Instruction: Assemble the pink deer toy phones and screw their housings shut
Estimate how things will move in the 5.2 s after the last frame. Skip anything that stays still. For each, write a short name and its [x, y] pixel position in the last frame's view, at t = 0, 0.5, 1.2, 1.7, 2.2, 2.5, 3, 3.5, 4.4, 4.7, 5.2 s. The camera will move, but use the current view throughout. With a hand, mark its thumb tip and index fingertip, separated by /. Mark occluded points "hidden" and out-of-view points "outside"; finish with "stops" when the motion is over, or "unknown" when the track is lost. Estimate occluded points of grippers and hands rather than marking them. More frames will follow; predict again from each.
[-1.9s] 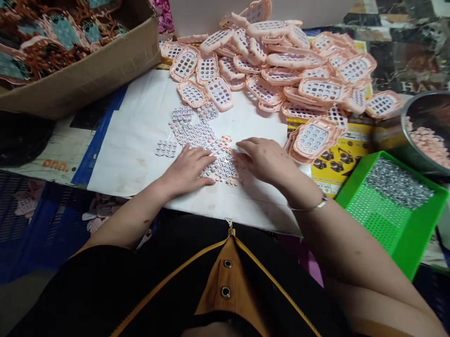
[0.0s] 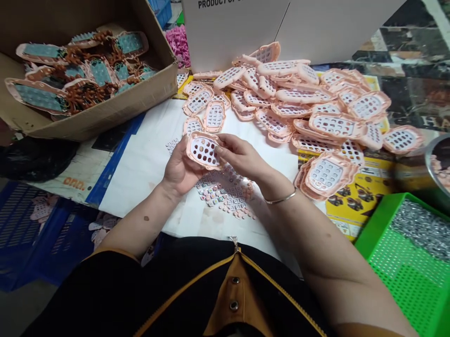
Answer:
pink phone front housing: [204, 151] [234, 193] [238, 190] [240, 198] [243, 208] [241, 201] [240, 196] [223, 176] [213, 167] [231, 189] [235, 196]
white keypad button sheet: hidden hidden hidden hidden hidden hidden hidden hidden [252, 179] [266, 182] [235, 191]
small pink button piece: hidden hidden [247, 213] [259, 202] [258, 204] [249, 208] [238, 212] hidden hidden hidden hidden
left hand: [188, 132]/[211, 133] [219, 160]/[245, 180] [228, 171]/[253, 180] [233, 194]/[253, 178] [235, 206]/[255, 189] [233, 200]/[249, 180] [232, 196]/[249, 179] [207, 157]/[229, 151] [201, 154]/[216, 143] [226, 187]/[237, 163] [229, 198]/[243, 175]
right hand: [213, 144]/[210, 142] [244, 172]/[230, 167] [247, 214]/[251, 216] [262, 207]/[261, 200] [260, 203]/[260, 202] [257, 210]/[248, 208] [252, 222]/[235, 214] [275, 202]/[268, 187] [257, 187]/[249, 178] [272, 185]/[266, 185] [243, 205]/[229, 191]

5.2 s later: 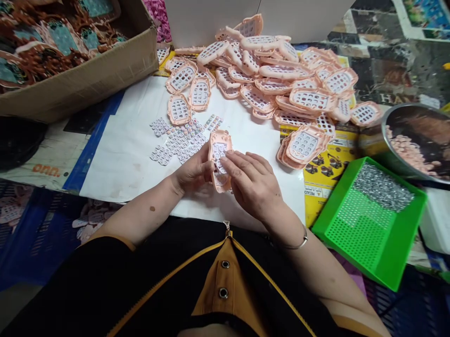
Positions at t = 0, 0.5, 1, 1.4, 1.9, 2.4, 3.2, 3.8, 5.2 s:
pink phone front housing: [220, 160] [218, 160] [312, 142] [310, 145] stops
pink phone front housing: [179, 109] [179, 109] [179, 109] [178, 111] [228, 131] [208, 146] [224, 170] [222, 168] [175, 132]
white keypad button sheet: [220, 155] [218, 158] [312, 141] [310, 146] stops
small pink button piece: hidden hidden hidden hidden hidden [235, 182] [242, 169] [223, 187] hidden
left hand: [214, 163]/[228, 146] [206, 156]/[230, 145] [221, 148]/[222, 133] [185, 128]/[180, 126] [200, 107]/[197, 118] [206, 131]/[213, 131] [219, 153]/[236, 158] [211, 150]/[233, 153] [146, 115]/[179, 115]
right hand: [229, 175]/[215, 161] [225, 189]/[213, 165] [308, 155]/[301, 151] [261, 157]/[266, 145] [237, 160]/[244, 130] [236, 183]/[230, 176] [246, 171]/[245, 164] [233, 189]/[222, 192] [202, 167]/[209, 163]

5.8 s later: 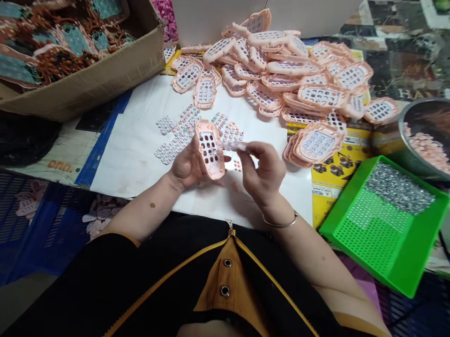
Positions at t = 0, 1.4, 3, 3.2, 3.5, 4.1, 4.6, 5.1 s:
pink phone front housing: [210, 149] [215, 157] [334, 153] [335, 154] [342, 154] stops
pink phone front housing: [264, 95] [264, 95] [264, 95] [264, 95] [264, 95] [232, 124] [242, 129] [222, 144]
pink phone front housing: hidden hidden hidden hidden hidden [237, 109] [258, 105] [239, 126]
stack of pink phone housings: [307, 150] [307, 150] [321, 162] [322, 162] [328, 160] stops
white keypad button sheet: [233, 146] [213, 154] [335, 154] [337, 154] [341, 155] stops
left hand: [196, 132]/[220, 135] [205, 143]/[226, 144] [355, 114]/[363, 134] [350, 112]/[335, 123] [261, 86]/[257, 96] [208, 114]/[210, 116] [212, 126]/[212, 125] [230, 135]/[213, 119]
right hand: [240, 151]/[239, 147] [205, 192]/[203, 157] [340, 137]/[342, 125] [357, 140]/[389, 119] [271, 120]/[272, 95] [247, 127]/[241, 113] [251, 130]/[251, 123] [245, 136]/[236, 142]

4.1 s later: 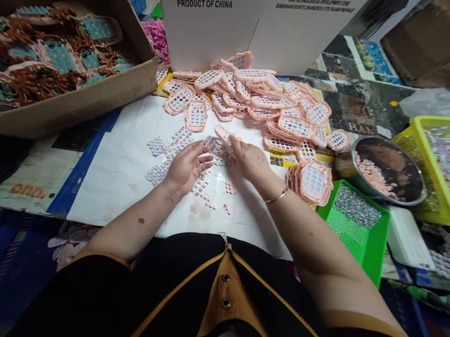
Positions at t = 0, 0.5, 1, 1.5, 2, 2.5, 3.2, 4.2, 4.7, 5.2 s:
pink phone front housing: [224, 148] [235, 159] [218, 173] [205, 177] [209, 181] [197, 159] [230, 201] [228, 195] [226, 189] [186, 155]
pink phone front housing: [228, 135] [249, 139] [233, 157] [233, 153] [225, 153] [225, 153] [225, 153] [225, 153] [225, 153] [221, 150]
small pink button piece: hidden hidden hidden hidden hidden [231, 207] [241, 199] [240, 202] [222, 206] hidden
left hand: [203, 143]/[205, 144] [207, 155]/[207, 153] [225, 165]/[208, 146] [190, 173]/[192, 138] [206, 165]/[197, 133] [200, 152]/[203, 140] [236, 218]/[240, 188] [225, 202]/[237, 176] [216, 190]/[235, 178] [167, 139]/[190, 135]
right hand: [237, 151]/[231, 138] [244, 160]/[242, 151] [239, 167]/[229, 169] [233, 167]/[229, 157] [232, 178]/[219, 170] [230, 202]/[230, 197] [245, 199]/[243, 197] [242, 205]/[239, 199] [218, 237]/[215, 209] [225, 167]/[218, 152]

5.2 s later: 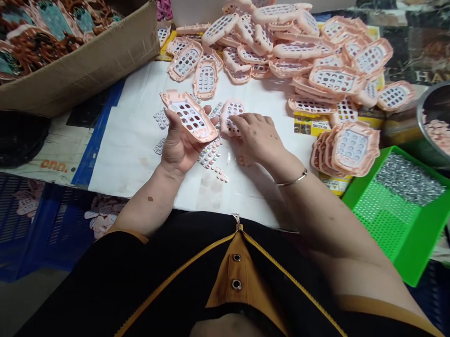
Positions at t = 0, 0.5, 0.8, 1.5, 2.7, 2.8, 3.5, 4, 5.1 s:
pink phone front housing: [189, 116] [180, 113] [196, 127] [216, 134] [224, 139] [223, 134] [267, 145] [296, 152] [296, 152]
pink phone front housing: [231, 118] [233, 112] [233, 112] [233, 112] [233, 112] [233, 112] [233, 112] [229, 107] [187, 121]
white keypad button sheet: [210, 154] [210, 153] [236, 140] [244, 141] [223, 134] [221, 133] hidden hidden [296, 152]
left hand: [166, 97]/[195, 95] [161, 96]/[188, 92] [193, 123]/[212, 110] [218, 144]/[233, 128] [219, 150]/[235, 129] [218, 146]/[236, 129] [237, 142]/[238, 136] [214, 113]/[223, 124] [164, 94]/[194, 100]
right hand: [236, 137]/[228, 121] [207, 165]/[216, 156] [231, 138]/[239, 140] [236, 142]/[241, 130] [211, 172]/[211, 142] [221, 168]/[213, 150] [271, 152]/[273, 136] [228, 113]/[237, 108] [222, 170]/[216, 163]

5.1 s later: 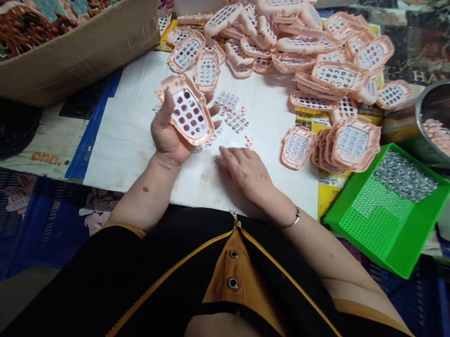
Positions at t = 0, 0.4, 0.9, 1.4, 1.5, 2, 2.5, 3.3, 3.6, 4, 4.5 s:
pink phone front housing: [188, 110] [202, 125] [219, 139] [219, 138] [219, 137] [221, 141] [219, 139] [221, 139] [220, 134] [222, 127] [223, 130]
small pink button piece: [221, 157] [240, 142] [246, 137] [238, 139] [237, 142] [243, 149] [244, 146] [235, 144] [233, 148] [227, 152] [222, 155]
left hand: [165, 81]/[195, 89] [174, 83]/[215, 108] [210, 105]/[237, 124] [209, 105]/[238, 122] [209, 105]/[239, 122] [215, 113]/[236, 131] [213, 108]/[237, 126] [216, 111]/[236, 129] [215, 116]/[230, 120] [219, 148]/[229, 106] [205, 124]/[233, 112]
right hand: [222, 165]/[216, 157] [244, 146]/[229, 135] [246, 139]/[245, 134] [238, 147]/[237, 135] [237, 148]/[235, 139] [239, 150]/[239, 137] [242, 148]/[236, 142] [238, 152]/[232, 150] [234, 149]/[235, 152] [226, 143]/[229, 160] [220, 151]/[236, 166]

